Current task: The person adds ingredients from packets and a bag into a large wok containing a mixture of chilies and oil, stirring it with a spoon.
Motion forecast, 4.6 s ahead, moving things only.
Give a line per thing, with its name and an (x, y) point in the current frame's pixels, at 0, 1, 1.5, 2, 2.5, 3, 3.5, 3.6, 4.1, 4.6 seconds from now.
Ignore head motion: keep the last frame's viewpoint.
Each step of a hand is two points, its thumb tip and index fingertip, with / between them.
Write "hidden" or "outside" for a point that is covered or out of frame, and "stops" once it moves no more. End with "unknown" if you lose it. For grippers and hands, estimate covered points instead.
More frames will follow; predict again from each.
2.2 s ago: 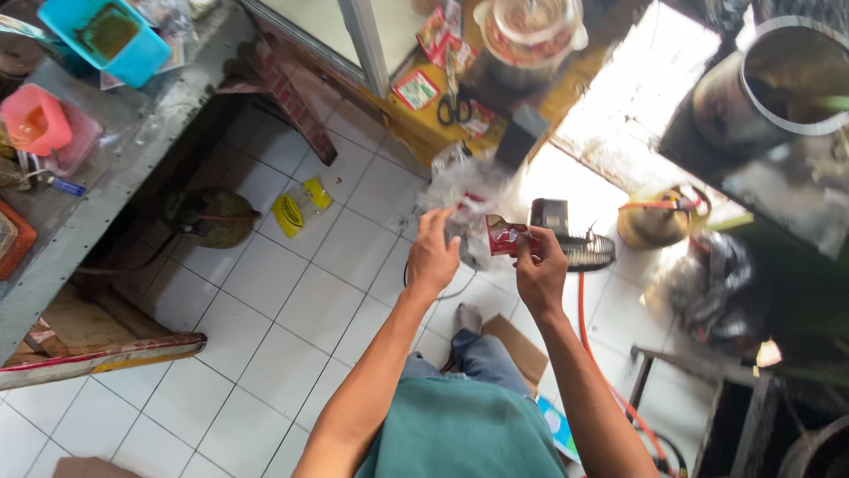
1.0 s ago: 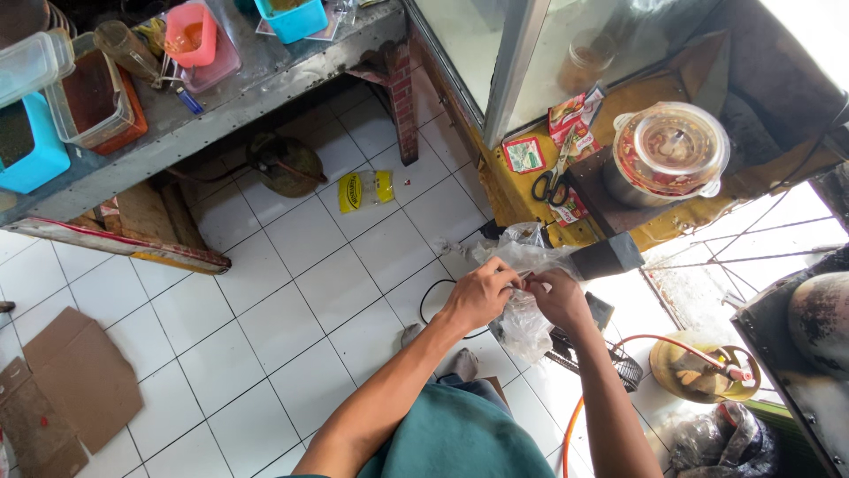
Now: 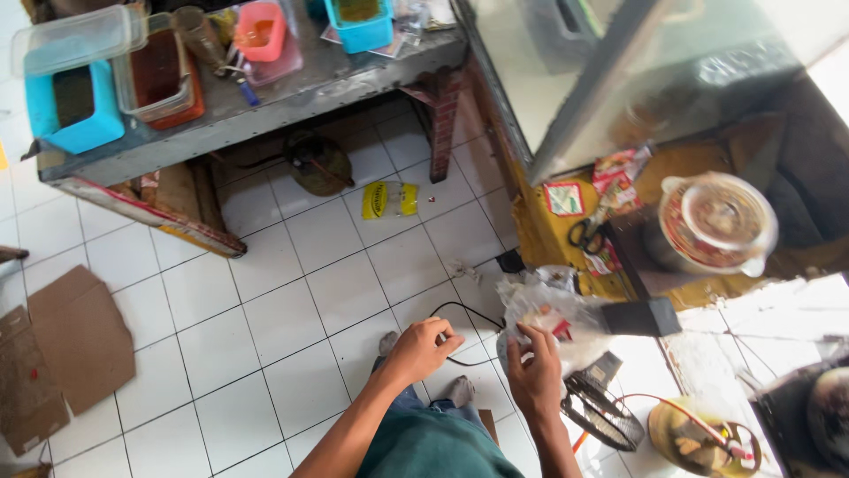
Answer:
dark grey cloth with yellow lining: hidden outside (184, 12) outside outside outside (324, 43) (314, 47) (236, 58) (170, 61)
left hand: (460, 340)/(449, 342) (200, 131)/(208, 137) (141, 58)/(150, 62) (110, 28)/(122, 32) outside (293, 15)/(302, 24) (318, 78)/(313, 73) (326, 90)/(331, 96) (240, 96)/(250, 103) (124, 106)/(123, 105)
right hand: (510, 340)/(519, 325) (257, 89)/(260, 75) (210, 37)/(206, 20) outside outside (349, 46)/(352, 45) (372, 84)/(379, 85) (351, 87)/(356, 85) (297, 84)/(302, 84) (288, 53)/(294, 46)

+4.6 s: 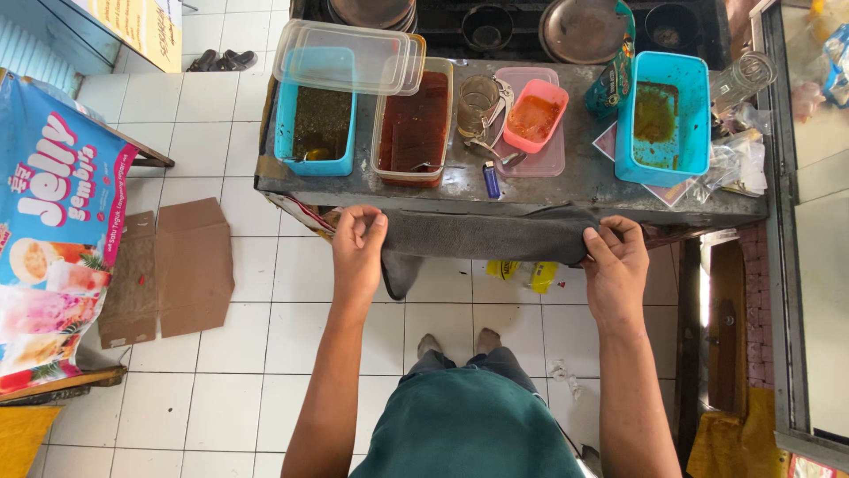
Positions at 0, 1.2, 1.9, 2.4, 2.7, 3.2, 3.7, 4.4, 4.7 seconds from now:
dark grey cloth with yellow lining: (478, 236) (318, 294) (251, 183) (161, 2) outside outside outside outside outside
left hand: (382, 218)/(379, 213) (367, 303)/(362, 280) (232, 194)/(203, 135) (89, 55)/(92, 66) outside/(43, 16) outside outside outside outside
right hand: (593, 230)/(604, 221) (510, 290)/(517, 275) (390, 200)/(375, 180) (319, 4)/(323, 1) outside outside outside outside outside

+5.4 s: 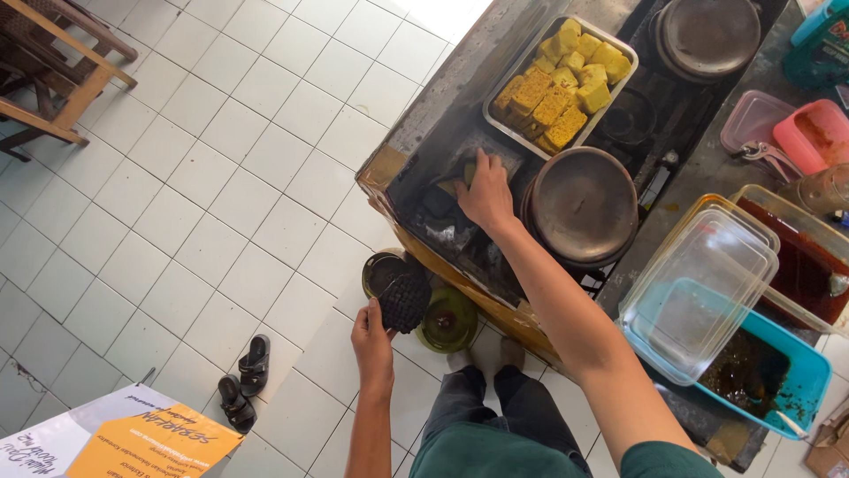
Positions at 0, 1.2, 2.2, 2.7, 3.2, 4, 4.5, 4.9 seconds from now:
dark grey cloth with yellow lining: (455, 186) (645, 326) hidden hidden hidden hidden hidden hidden
black knitted pot holder: (402, 295) outside outside outside outside (773, 124) stops
left hand: (371, 301)/(391, 311) outside outside outside outside outside outside outside
right hand: (457, 187)/(479, 151) outside outside outside outside outside outside outside

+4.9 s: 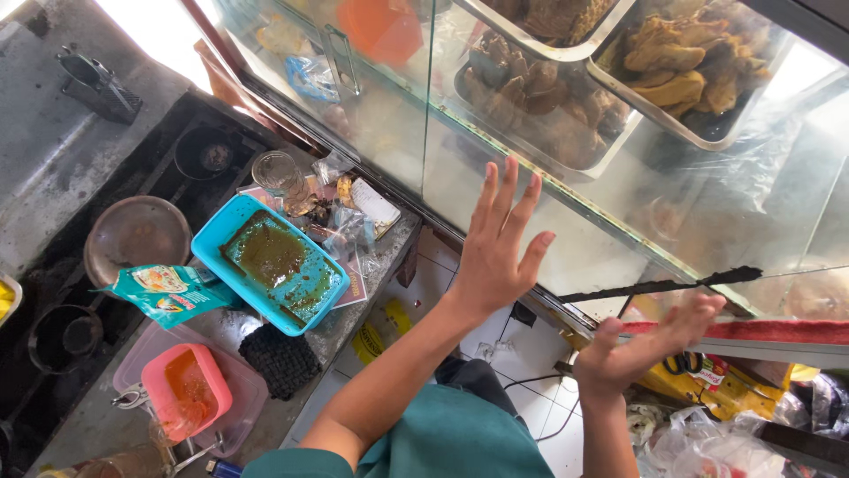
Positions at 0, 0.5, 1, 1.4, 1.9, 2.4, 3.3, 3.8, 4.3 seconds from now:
sliding glass door with black taped edge: (577, 166) (518, 136) (482, 130) (489, 139) (521, 149) (478, 129) (437, 108) (432, 111) (441, 126)
left hand: (552, 233)/(539, 178) (623, 294)/(584, 216) (589, 258)/(517, 183) (356, 167)/(341, 161) (343, 169)/(343, 172) (363, 171)/(340, 166) (527, 200)/(454, 149) (532, 216)/(458, 159) (481, 269)/(452, 254)
right hand: (601, 314)/(699, 306) (497, 294)/(578, 249) (514, 293)/(584, 238) (539, 241)/(543, 237) (561, 243)/(560, 238) (520, 222)/(519, 217) (490, 225)/(501, 226) (501, 199)/(495, 213) (355, 109)/(342, 81)

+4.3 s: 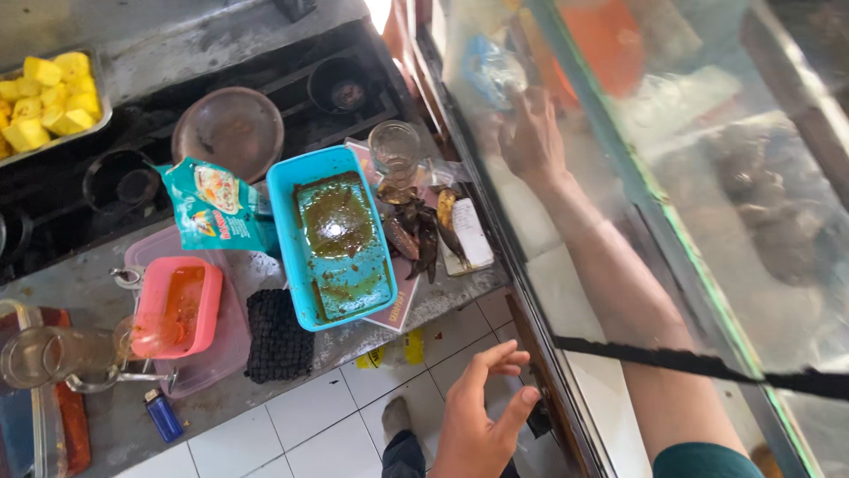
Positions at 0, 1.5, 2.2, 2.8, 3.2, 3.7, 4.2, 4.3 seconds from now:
blue and clear plastic packet: (492, 73) (439, 440) (251, 302) (240, 290) (270, 292) stops
left hand: (535, 387)/(510, 342) outside/(388, 462) (207, 319)/(187, 292) (213, 327)/(196, 310) (399, 398)/(406, 383) (595, 350)/(558, 266) (570, 306)/(573, 279) (571, 303)/(575, 277)
right hand: (502, 123)/(508, 88) (473, 476)/(469, 467) (237, 350)/(248, 340) (384, 429)/(383, 414) (628, 365)/(619, 353) (546, 142)/(542, 134) (499, 54)/(505, 47) (503, 50)/(506, 35)

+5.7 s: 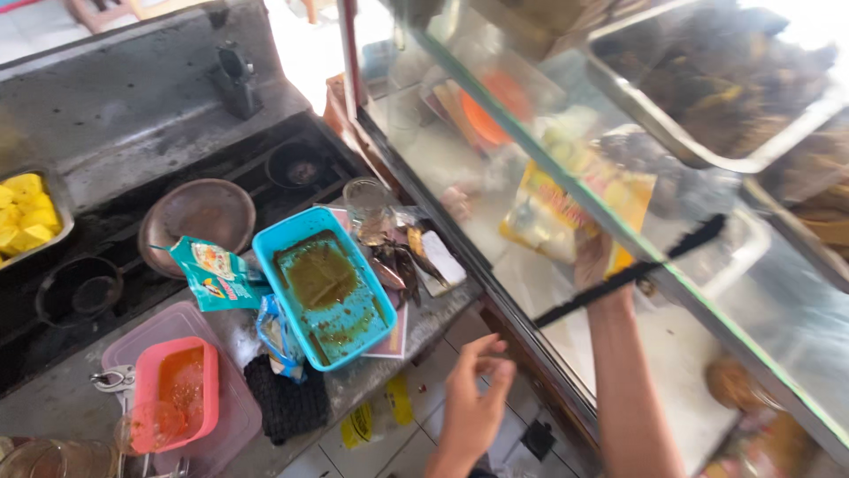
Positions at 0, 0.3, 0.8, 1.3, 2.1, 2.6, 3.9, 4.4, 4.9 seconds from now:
yellow seasoning bag: (577, 206) (648, 347) outside outside outside hidden hidden hidden hidden
left hand: (509, 366)/(495, 339) (498, 433)/(500, 421) outside outside outside outside outside outside unknown
right hand: (611, 225)/(612, 207) (671, 374)/(673, 363) outside outside outside unknown

